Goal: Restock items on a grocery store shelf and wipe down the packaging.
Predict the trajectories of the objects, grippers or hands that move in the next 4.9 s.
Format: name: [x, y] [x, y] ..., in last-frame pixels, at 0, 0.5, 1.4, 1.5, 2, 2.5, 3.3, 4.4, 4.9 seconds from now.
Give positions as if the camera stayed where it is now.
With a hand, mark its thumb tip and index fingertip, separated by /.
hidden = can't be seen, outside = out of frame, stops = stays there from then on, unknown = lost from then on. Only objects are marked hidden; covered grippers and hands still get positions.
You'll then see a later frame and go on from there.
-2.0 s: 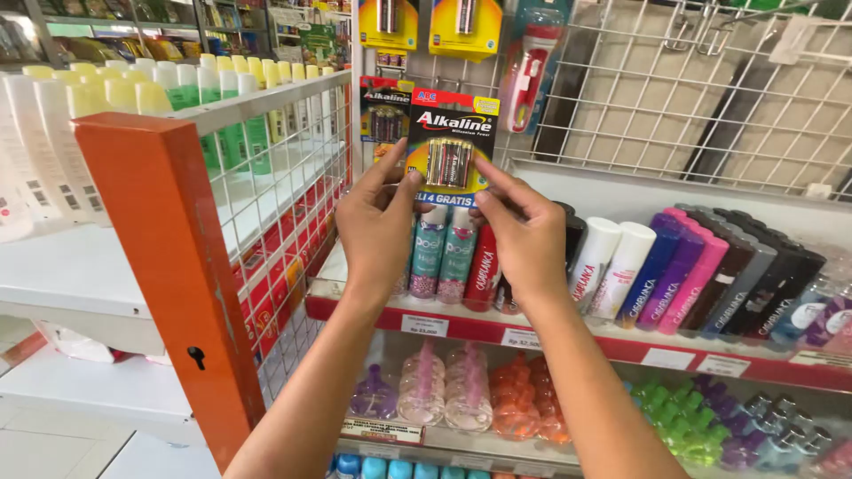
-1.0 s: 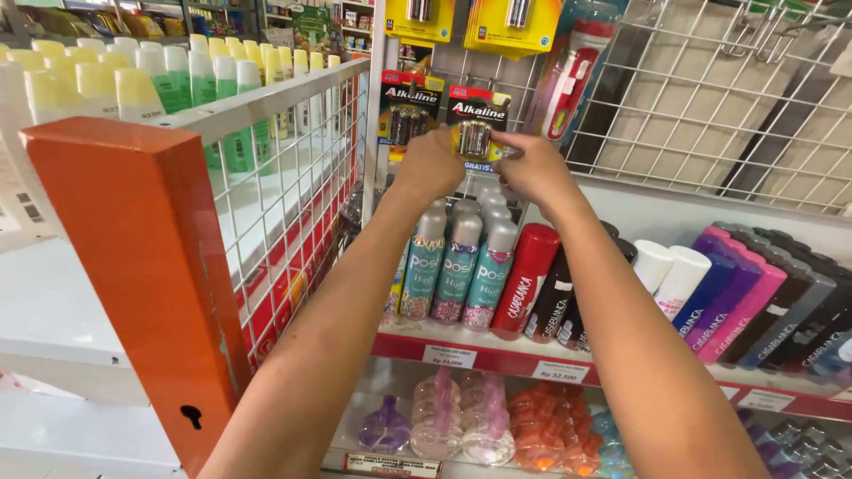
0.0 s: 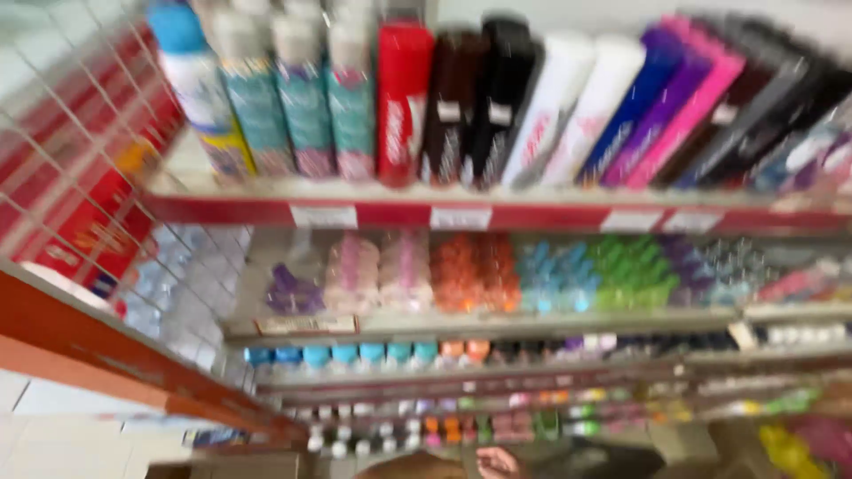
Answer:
right hand: [480, 466]/[474, 455] outside outside outside outside outside outside outside outside

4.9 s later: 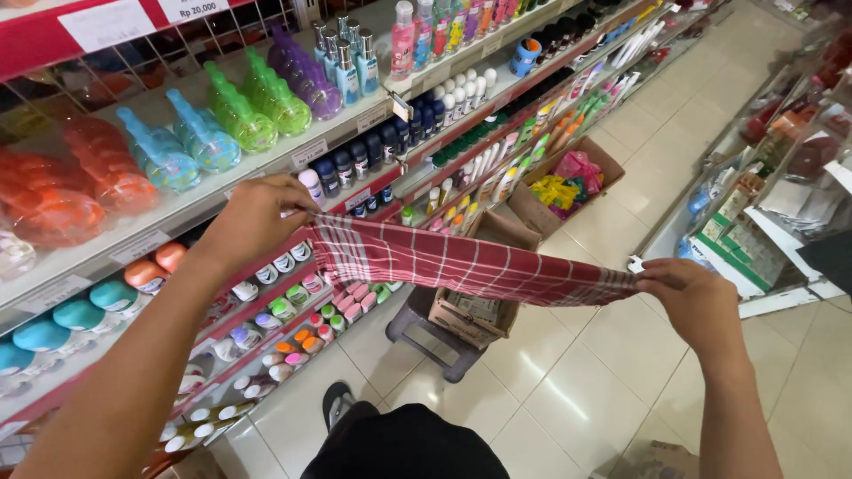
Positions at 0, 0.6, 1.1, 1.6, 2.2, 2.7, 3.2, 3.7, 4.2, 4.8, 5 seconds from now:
red plaid cloth: [466, 263] [423, 329] [363, 323] [317, 304] [337, 300] [383, 355] [426, 334] [468, 328] [483, 319] [466, 338] [466, 338]
left hand: [307, 217]/[315, 207] [403, 348]/[407, 322] [320, 310]/[327, 298] [245, 235]/[255, 225] [293, 260]/[306, 211] [333, 329]/[329, 318] [426, 335]/[416, 307] [454, 305]/[473, 317] [463, 297]/[464, 301] [451, 325]/[447, 319] [460, 326]/[459, 311]
right hand: [640, 282]/[646, 267] [422, 345]/[422, 350] [386, 358]/[410, 325] [395, 350]/[401, 325] [404, 310]/[411, 289] [435, 369]/[436, 352] [446, 324]/[449, 306] [455, 335]/[465, 303] [466, 322]/[479, 307] [453, 321]/[465, 323] [465, 318]/[466, 320]

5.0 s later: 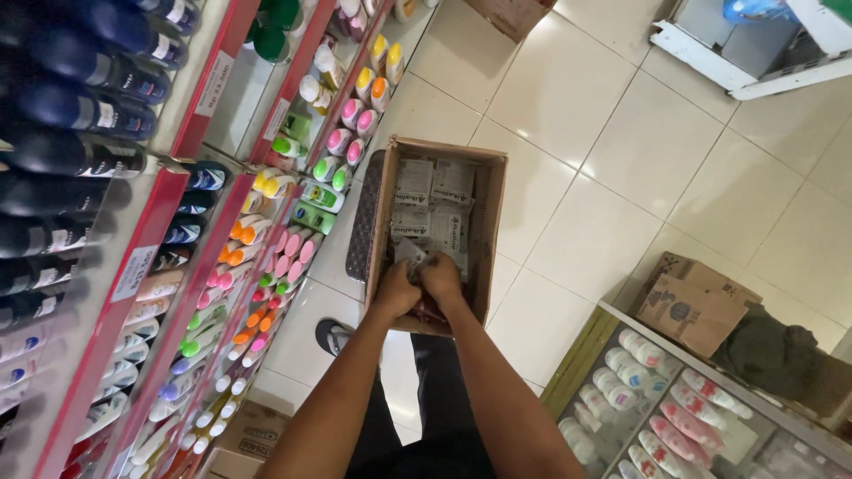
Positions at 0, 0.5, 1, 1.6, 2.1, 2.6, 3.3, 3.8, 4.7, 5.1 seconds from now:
red plaid cloth: [429, 311] [417, 276] [405, 239] [405, 241] [332, 456] outside outside outside outside outside
yellow Alkaline battery two-pack: [411, 258] [407, 280] [180, 433] [173, 434] [208, 458] outside outside outside outside outside
left hand: [416, 285]/[411, 259] [389, 276]/[399, 260] [153, 444]/[219, 357] [151, 431]/[198, 356] [191, 445]/[224, 388] outside outside outside outside outside
right hand: [421, 267]/[424, 264] [439, 287]/[445, 263] [403, 255]/[412, 201] [416, 243]/[412, 230] [350, 414]/[333, 373] outside outside outside outside outside

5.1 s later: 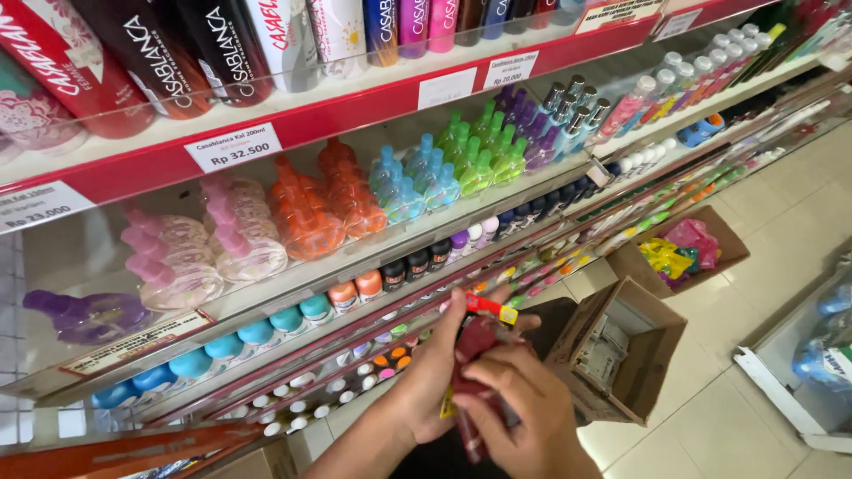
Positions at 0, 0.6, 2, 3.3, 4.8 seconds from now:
red plaid cloth: [477, 362] [513, 385] [522, 428] [483, 399] [778, 357]
yellow Alkaline battery two-pack: [474, 343] [477, 392] [481, 466] [457, 437] [689, 349]
left hand: [455, 289]/[512, 292] [476, 318]/[527, 334] [501, 368]/[545, 404] [443, 365]/[488, 379] [681, 298]/[697, 310]
right hand: [462, 389]/[474, 360] [497, 371]/[509, 340] [502, 452]/[507, 427] [472, 387]/[484, 368] [739, 359]/[766, 336]

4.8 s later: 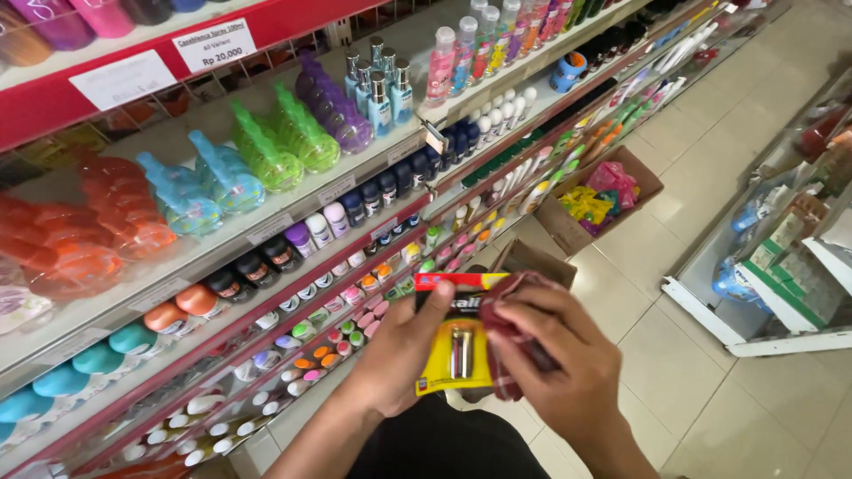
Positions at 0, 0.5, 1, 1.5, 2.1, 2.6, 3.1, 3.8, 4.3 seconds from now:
red plaid cloth: [516, 330] [558, 335] [526, 326] [511, 294] [520, 278] [540, 280] [502, 291] [504, 280] [492, 233]
yellow Alkaline battery two-pack: [457, 333] [482, 275] [458, 216] [444, 189] [478, 257] [490, 306] hidden hidden [460, 277]
left hand: [437, 280]/[471, 287] [450, 244]/[496, 227] [416, 191]/[446, 146] [385, 150]/[444, 120] [475, 225]/[493, 209] [484, 274]/[517, 237] [473, 278]/[509, 269] [453, 269]/[512, 269] [408, 260]/[470, 236]
right hand: [488, 338]/[498, 310] [534, 337]/[547, 303] [516, 317]/[519, 290] [500, 279]/[501, 253] [516, 279]/[538, 244] [514, 282]/[546, 261] [487, 303]/[515, 263] [520, 280]/[532, 246] [493, 235]/[500, 215]

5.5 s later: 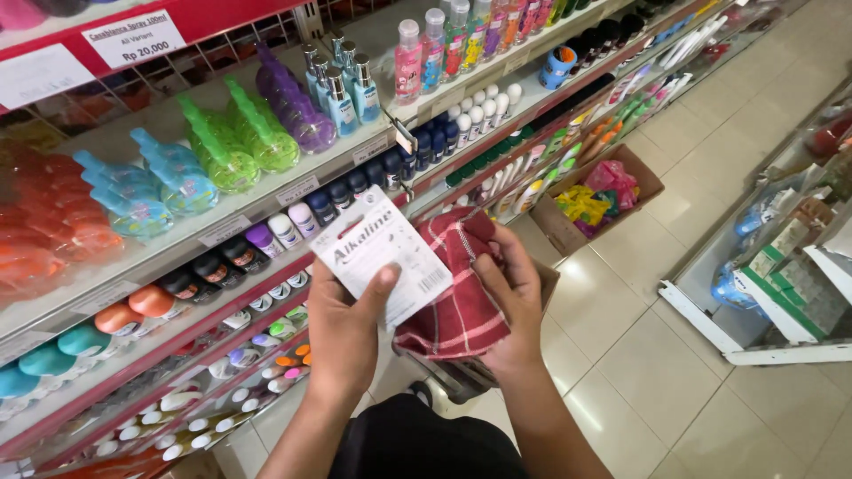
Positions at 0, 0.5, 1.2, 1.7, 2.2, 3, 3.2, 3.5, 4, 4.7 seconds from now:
red plaid cloth: [459, 290] [432, 315] [457, 315] [428, 296] [482, 311] [464, 358] [461, 365] [466, 369] hidden hidden
yellow Alkaline battery two-pack: [382, 257] [332, 260] [412, 262] [400, 269] [392, 288] [377, 295] [362, 303] [359, 318] [311, 357] [20, 283]
left hand: [382, 268]/[359, 247] [318, 256]/[307, 227] [383, 248]/[365, 218] [371, 274]/[432, 271] [364, 297]/[413, 242] [342, 283]/[389, 258] [309, 292]/[370, 267] [341, 318]/[334, 270] [264, 353]/[308, 296] outside
right hand: [473, 266]/[472, 227] [424, 321]/[424, 285] [479, 281]/[465, 251] [414, 329]/[404, 304] [496, 301]/[499, 281] [473, 378]/[485, 354] [479, 370]/[483, 366] [475, 388]/[489, 351] [379, 347]/[370, 327] [140, 289]/[132, 245]

